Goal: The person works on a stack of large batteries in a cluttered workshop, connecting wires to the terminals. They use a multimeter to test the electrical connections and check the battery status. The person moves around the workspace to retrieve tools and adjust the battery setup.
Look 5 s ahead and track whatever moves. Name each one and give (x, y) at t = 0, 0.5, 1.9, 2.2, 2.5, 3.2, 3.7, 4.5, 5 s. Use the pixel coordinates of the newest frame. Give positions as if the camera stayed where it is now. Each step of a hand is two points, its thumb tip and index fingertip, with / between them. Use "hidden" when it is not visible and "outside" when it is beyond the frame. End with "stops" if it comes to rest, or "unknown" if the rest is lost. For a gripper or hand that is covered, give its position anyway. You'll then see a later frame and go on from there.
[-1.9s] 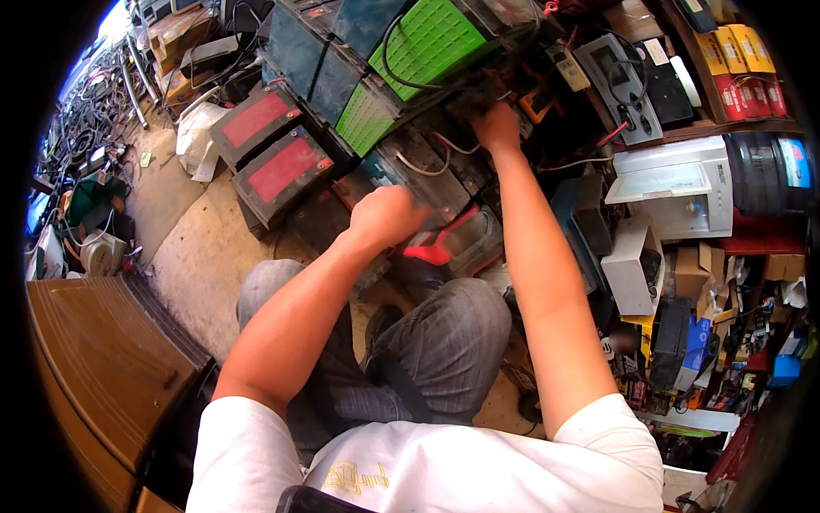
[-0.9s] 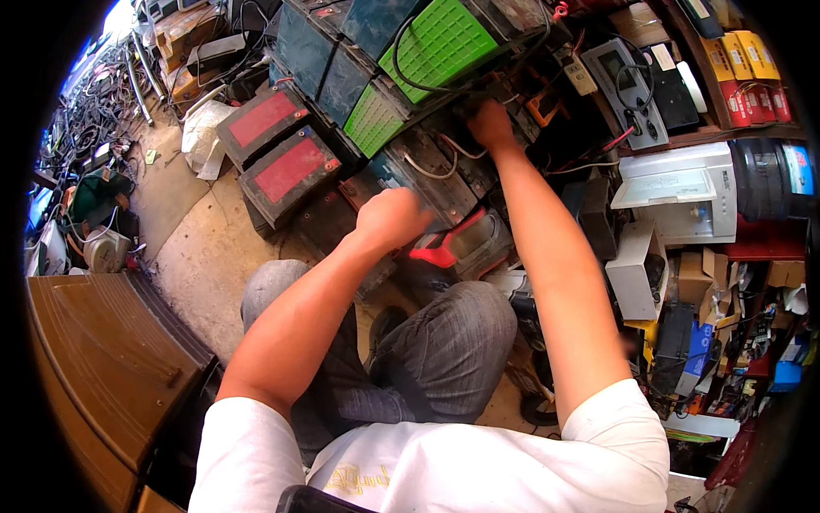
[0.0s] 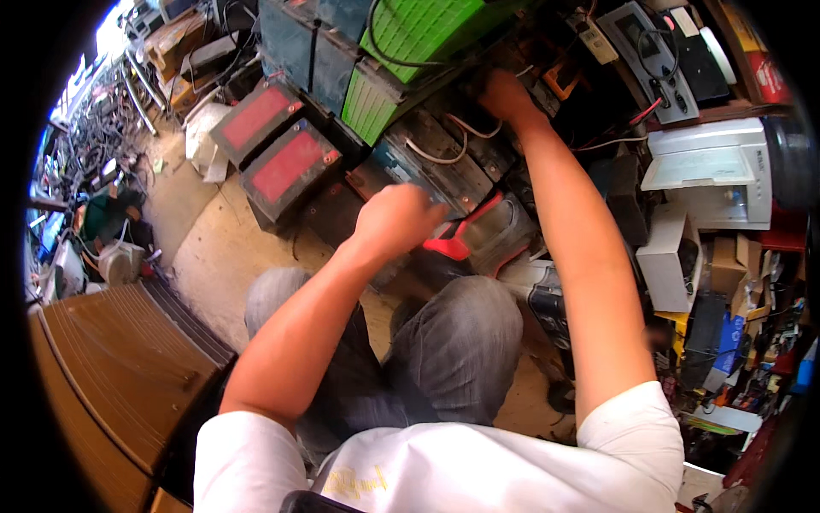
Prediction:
left hand: (443, 213)/(421, 221) (423, 211)/(404, 221) (423, 213)/(402, 222) (424, 212)/(403, 221) (425, 212)/(402, 220) (424, 211)/(402, 222) (422, 213)/(405, 221) (419, 208)/(400, 218) (415, 204)/(396, 216)
right hand: (473, 93)/(484, 88) (531, 102)/(530, 92) (512, 71)/(519, 71) (513, 69)/(519, 66) (515, 70)/(518, 65) (498, 78)/(503, 75) (487, 84)/(490, 78) (477, 97)/(476, 88) (475, 99)/(479, 92)

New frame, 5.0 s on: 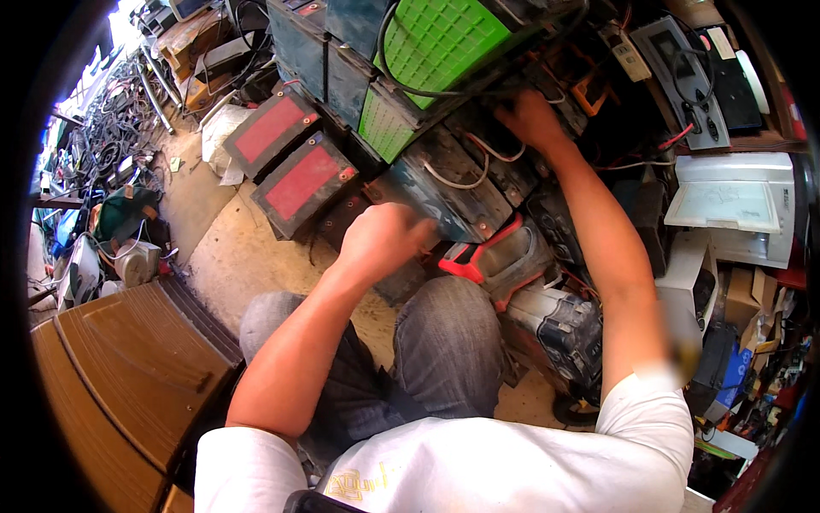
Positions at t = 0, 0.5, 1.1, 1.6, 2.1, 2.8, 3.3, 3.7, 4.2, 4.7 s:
left hand: (428, 227)/(409, 236) (378, 233)/(373, 259) unknown
right hand: (497, 113)/(502, 104) (517, 135)/(516, 132) outside/(291, 498) (420, 339)/(432, 329) (326, 239)/(355, 237) (470, 220)/(471, 217) (566, 247)/(551, 236) (568, 303)/(536, 271) unknown

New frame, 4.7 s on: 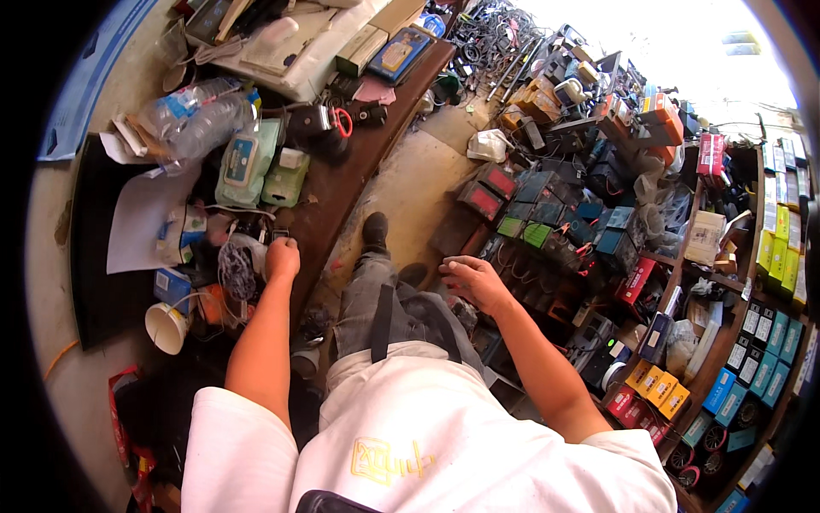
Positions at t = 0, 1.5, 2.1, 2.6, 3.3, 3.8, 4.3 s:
smartphone: (333, 504) (387, 476) (605, 339) (595, 252) (586, 242) stops
left hand: (294, 240)/(293, 244) (471, 244)/(456, 241) (448, 247)/(437, 244) (365, 257)/(355, 257) (351, 257)/(343, 259) (475, 171)/(488, 164) (491, 33)/(499, 42)
right hand: (453, 264)/(445, 262) (669, 481)/(652, 489) (610, 349)/(605, 339) (576, 270)/(572, 268) (534, 274)/(524, 274) (486, 300)/(480, 304) (539, 175)/(531, 180)

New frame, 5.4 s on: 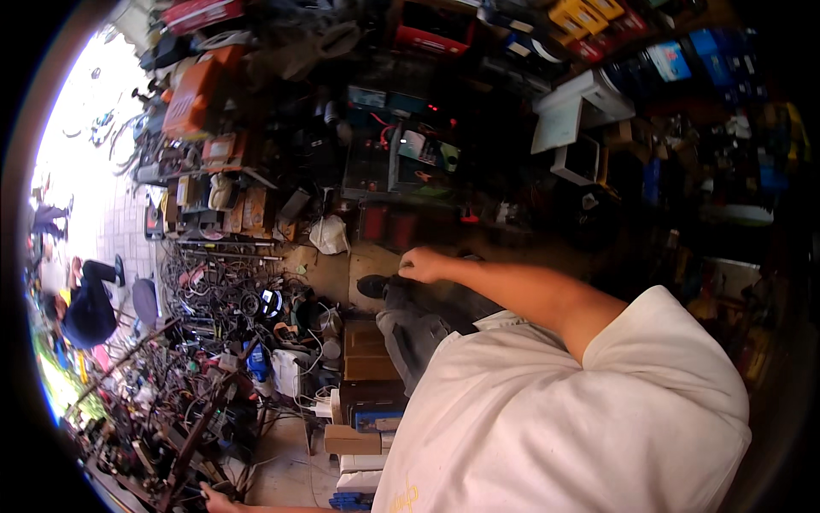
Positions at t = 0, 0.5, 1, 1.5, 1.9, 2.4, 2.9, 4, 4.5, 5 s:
screwdriver with black and silver handle: hidden (399, 296) (506, 203) (470, 185) (476, 189) (504, 216) (481, 282) (463, 302) (636, 181) (498, 145)
left hand: (194, 481)/(206, 495) (387, 300)/(396, 311) (481, 204)/(497, 213) (417, 220)/(431, 216) (426, 219)/(436, 233) (453, 237)/(468, 243) (446, 285)/(466, 281) (400, 307)/(410, 280) (745, 161)/(676, 84) (553, 85)/(503, 59)
right hand: (401, 274)/(402, 270) (460, 276)/(441, 254) (515, 210)/(506, 191) (483, 189)/(478, 172) (485, 193)/(480, 176) (520, 213)/(510, 205) (492, 212)/(488, 205) (516, 76)/(509, 67) (726, 119)/(703, 101) (657, 74)/(641, 44)

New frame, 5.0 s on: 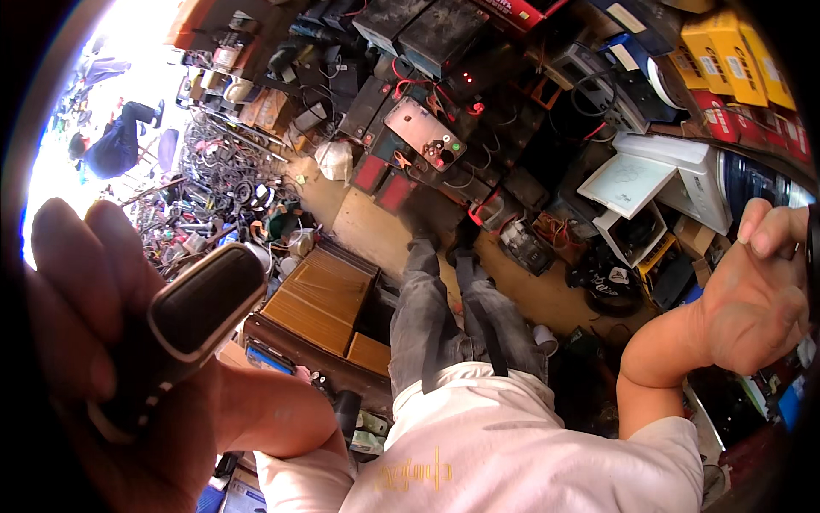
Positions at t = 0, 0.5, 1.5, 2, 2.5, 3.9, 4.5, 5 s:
screwdriver with black and silver handle: (186, 321) (229, 197) (127, 267) hidden hidden (406, 295) (450, 319) (402, 339)

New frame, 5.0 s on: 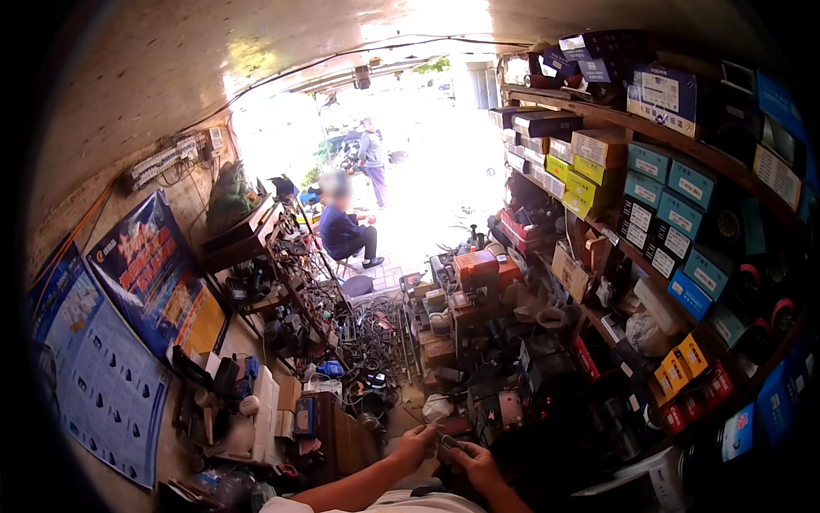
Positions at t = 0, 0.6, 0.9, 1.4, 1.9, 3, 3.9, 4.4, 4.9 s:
screwdriver with black and silver handle: (447, 446) (406, 424) (400, 416) (418, 408) (409, 418) (387, 432) (366, 437) (367, 435) (376, 431)
left hand: (432, 423)/(442, 429) (405, 403)/(406, 414) (402, 397)/(401, 408) (416, 393)/(413, 402) (409, 401)/(406, 412) (388, 414)/(388, 424) (363, 421)/(363, 430) (364, 418)/(362, 428) (373, 415)/(370, 426)
right hand: (454, 450)/(449, 448) (492, 448)/(494, 451) (509, 471)/(510, 479) (529, 502)/(523, 511) (531, 491)/(528, 496) (510, 466)/(517, 466) (508, 444)/(514, 443) (508, 444)/(514, 442) (509, 459)/(514, 460)

